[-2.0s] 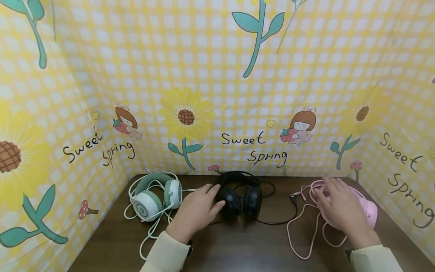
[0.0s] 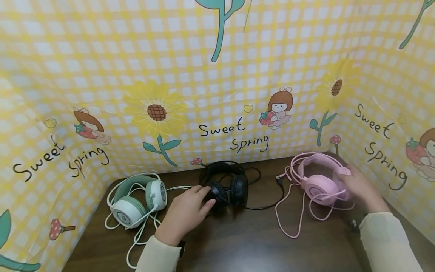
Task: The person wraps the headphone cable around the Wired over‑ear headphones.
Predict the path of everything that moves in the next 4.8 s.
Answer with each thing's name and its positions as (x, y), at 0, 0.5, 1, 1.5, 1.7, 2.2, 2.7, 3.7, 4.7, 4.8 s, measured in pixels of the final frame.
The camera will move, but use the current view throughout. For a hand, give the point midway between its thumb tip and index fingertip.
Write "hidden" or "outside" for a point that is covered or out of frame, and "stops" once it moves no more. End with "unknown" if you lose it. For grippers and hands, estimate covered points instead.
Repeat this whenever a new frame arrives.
pink wired over-ear headphones: (323, 182) (310, 176) (295, 173) (274, 181) (266, 186) (247, 192) (246, 199) (230, 189) (198, 177) (196, 177)
left hand: (206, 194) (207, 192) (210, 189) (209, 186) (209, 185) (205, 180) (206, 181) (196, 179) (154, 176) (155, 176)
right hand: (331, 170) (320, 161) (304, 159) (286, 165) (280, 167) (262, 169) (258, 176) (253, 172) (238, 189) (238, 193)

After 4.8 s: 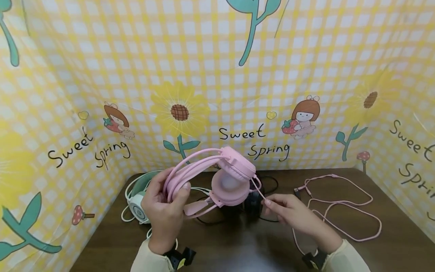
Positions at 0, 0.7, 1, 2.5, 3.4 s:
pink wired over-ear headphones: (215, 181) (235, 194) (241, 195) (252, 230) (256, 236)
left hand: (176, 175) (202, 183) (210, 186) (231, 205) (220, 200)
right hand: (255, 201) (259, 211) (259, 214) (268, 225) (280, 217)

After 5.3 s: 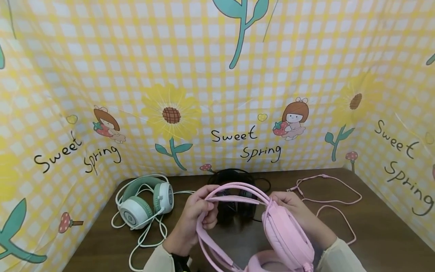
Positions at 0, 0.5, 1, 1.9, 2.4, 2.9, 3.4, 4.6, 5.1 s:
pink wired over-ear headphones: (262, 233) (264, 225) (259, 213) (244, 192) (237, 191) (227, 191) (224, 193) (233, 206) (231, 216)
left hand: (210, 198) (204, 192) (199, 192) (186, 186) (183, 181) (177, 181) (177, 179) (193, 189) (194, 200)

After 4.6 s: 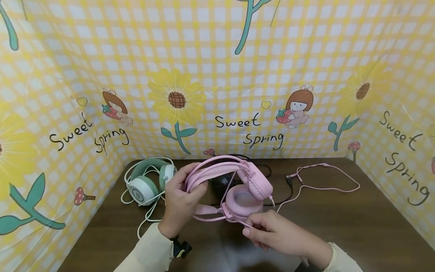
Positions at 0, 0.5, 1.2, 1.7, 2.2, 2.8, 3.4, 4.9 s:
pink wired over-ear headphones: (232, 189) (231, 198) (226, 214) (227, 223) (228, 230) (236, 239) (246, 238) (264, 220)
left hand: (197, 173) (197, 182) (191, 198) (193, 204) (191, 209) (192, 209) (198, 206) (202, 190)
right hand: (242, 234) (254, 226) (262, 217) (265, 216) (267, 217) (265, 211) (258, 201) unknown

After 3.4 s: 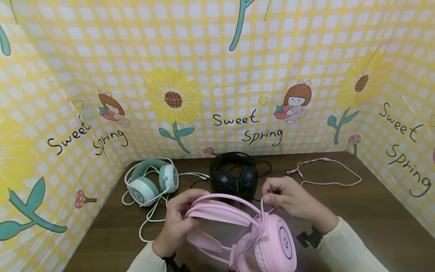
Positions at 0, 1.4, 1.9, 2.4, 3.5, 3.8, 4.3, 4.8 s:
pink wired over-ear headphones: (245, 236) (262, 217) (256, 202) (245, 181) (235, 170) (232, 168) (228, 166) (231, 173)
left hand: (196, 206) (200, 189) (196, 181) (184, 170) (178, 161) (176, 159) (178, 155) (187, 162)

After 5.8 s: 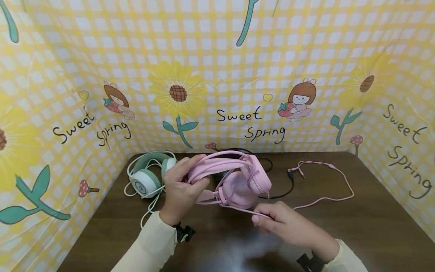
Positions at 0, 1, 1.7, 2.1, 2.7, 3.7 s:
pink wired over-ear headphones: (233, 180) (234, 197) (238, 210) (236, 218) (241, 233) (249, 235)
left hand: (198, 166) (207, 181) (206, 187) (203, 191) (201, 199) (204, 196)
right hand: (249, 221) (264, 210) (264, 213) (264, 216) (268, 217) (263, 188)

